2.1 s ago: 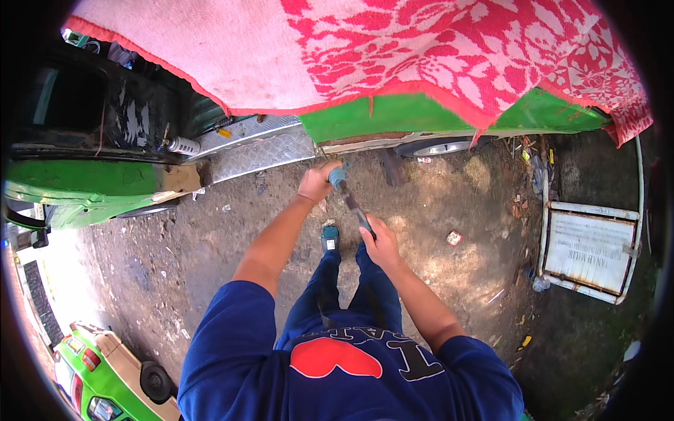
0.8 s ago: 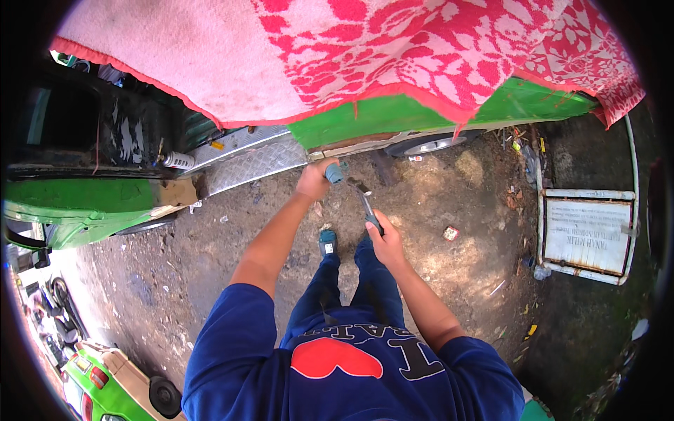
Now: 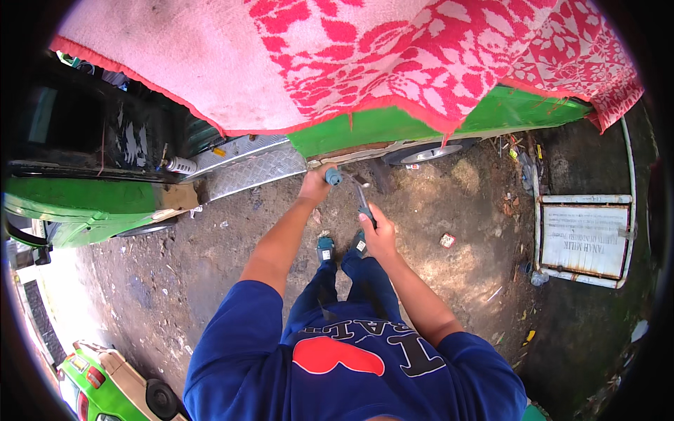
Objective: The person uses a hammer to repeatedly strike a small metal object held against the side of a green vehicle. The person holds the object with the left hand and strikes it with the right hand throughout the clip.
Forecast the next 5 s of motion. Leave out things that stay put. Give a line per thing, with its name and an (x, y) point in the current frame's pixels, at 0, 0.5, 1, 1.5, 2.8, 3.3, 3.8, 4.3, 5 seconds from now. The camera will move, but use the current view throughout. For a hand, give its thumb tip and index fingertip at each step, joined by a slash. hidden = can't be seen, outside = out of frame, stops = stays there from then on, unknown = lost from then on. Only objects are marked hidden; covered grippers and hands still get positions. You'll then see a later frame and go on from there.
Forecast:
claw hammer with dark grip: (364, 204) (377, 203) (349, 216) (341, 222) (326, 235) (339, 224) (341, 226) (343, 224) (336, 225)
thin metal tool wrapped in blue cloth: (333, 176) (330, 191) (316, 198) (317, 206) (319, 194) stops
left hand: (331, 180)/(335, 165) (326, 195)/(332, 181) (310, 198)/(323, 188) (311, 202)/(326, 194) (315, 193)/(325, 184) stops
right hand: (361, 216)/(364, 204) (373, 217)/(376, 207) (341, 227)/(347, 220) (333, 234)/(339, 226) (318, 248)/(328, 238) (331, 238)/(337, 230) (334, 240)/(338, 233) (331, 245)/(345, 235) (332, 240)/(342, 229)

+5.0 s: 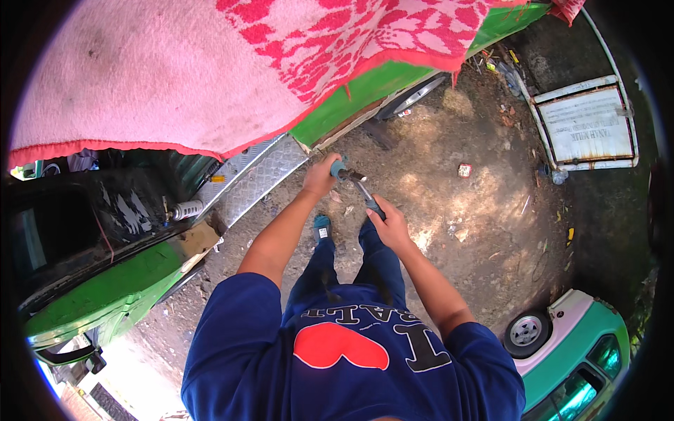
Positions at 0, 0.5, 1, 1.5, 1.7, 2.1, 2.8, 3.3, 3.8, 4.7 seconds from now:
claw hammer with dark grip: (368, 196) (374, 198) (376, 200) (377, 202) (380, 203) (383, 203) (384, 204) (385, 207) (371, 213) (368, 217)
thin metal tool wrapped in blue cloth: (338, 168) (340, 172) (338, 181) (339, 185) (343, 182) (346, 185) (348, 188) (350, 187) (342, 178) (343, 181)
left hand: (335, 173)/(339, 159) (338, 174)/(342, 160) (337, 187)/(340, 169) (340, 195)/(338, 170) (344, 196)/(340, 168) (348, 196)/(341, 171) (347, 197)/(348, 179) (348, 194)/(349, 177) (342, 183)/(344, 169) (339, 186)/(345, 171)
right hand: (370, 212)/(374, 197) (372, 217)/(378, 204) (375, 220)/(380, 206) (376, 222)/(381, 209) (379, 223)/(384, 209) (382, 223)/(388, 209) (383, 224)/(389, 211) (386, 226)/(390, 212) (372, 224)/(376, 214) (371, 229)/(375, 219)

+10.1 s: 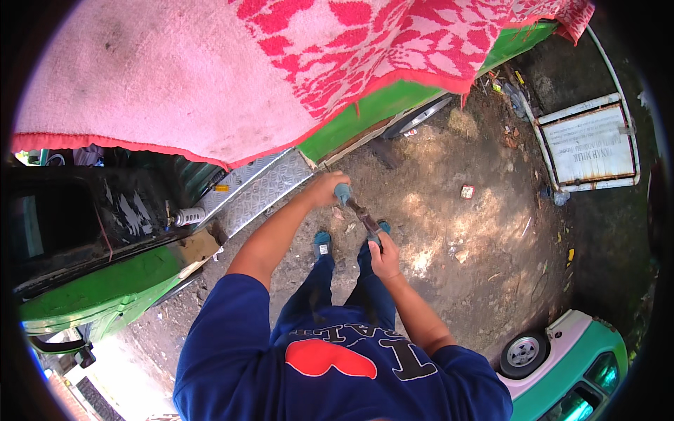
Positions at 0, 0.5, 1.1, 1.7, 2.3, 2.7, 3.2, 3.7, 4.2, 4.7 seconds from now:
claw hammer with dark grip: (371, 228) (376, 224) (374, 230) (380, 231) (380, 221) (381, 218) (380, 221) (378, 222) (377, 226) (365, 223)
thin metal tool wrapped in blue cloth: (342, 192) (344, 192) (344, 195) (348, 195) (358, 184) (351, 189) (352, 190) (350, 191) (346, 192) (342, 187)
left hand: (339, 195)/(346, 184) (343, 197)/(349, 186) (342, 200)/(348, 188) (344, 198)/(348, 189) (353, 191)/(358, 179) (348, 194)/(352, 183) (348, 196)/(352, 184) (346, 197)/(351, 187) (341, 197)/(348, 188) (339, 196)/(346, 184)
right hand: (365, 239)/(371, 229) (374, 238)/(378, 230) (374, 244)/(377, 237) (375, 242)/(380, 234) (378, 236)/(383, 231) (380, 234)/(383, 230) (379, 236)/(382, 232) (377, 237)/(381, 232) (376, 240)/(380, 233) (367, 238)/(373, 229)

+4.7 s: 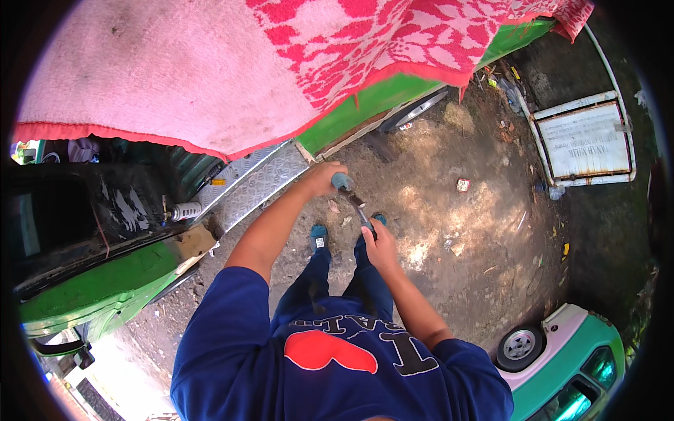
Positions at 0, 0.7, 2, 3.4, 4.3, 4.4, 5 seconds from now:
claw hammer with dark grip: (363, 217) (374, 220) (361, 232) (372, 229) (369, 223) (370, 221) (381, 217)
thin metal tool wrapped in blue cloth: (340, 181) (337, 190) (341, 198) (341, 198) (343, 187) stops

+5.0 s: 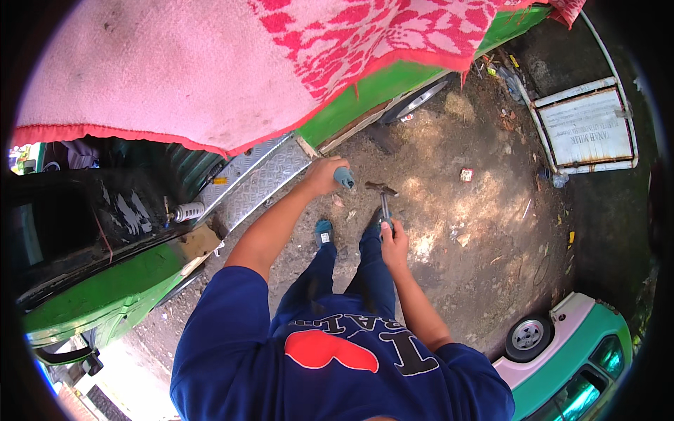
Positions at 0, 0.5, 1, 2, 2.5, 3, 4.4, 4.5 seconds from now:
claw hammer with dark grip: (385, 208) (381, 210) (381, 213) (369, 214) (377, 210) (380, 211) (388, 202) (386, 205)

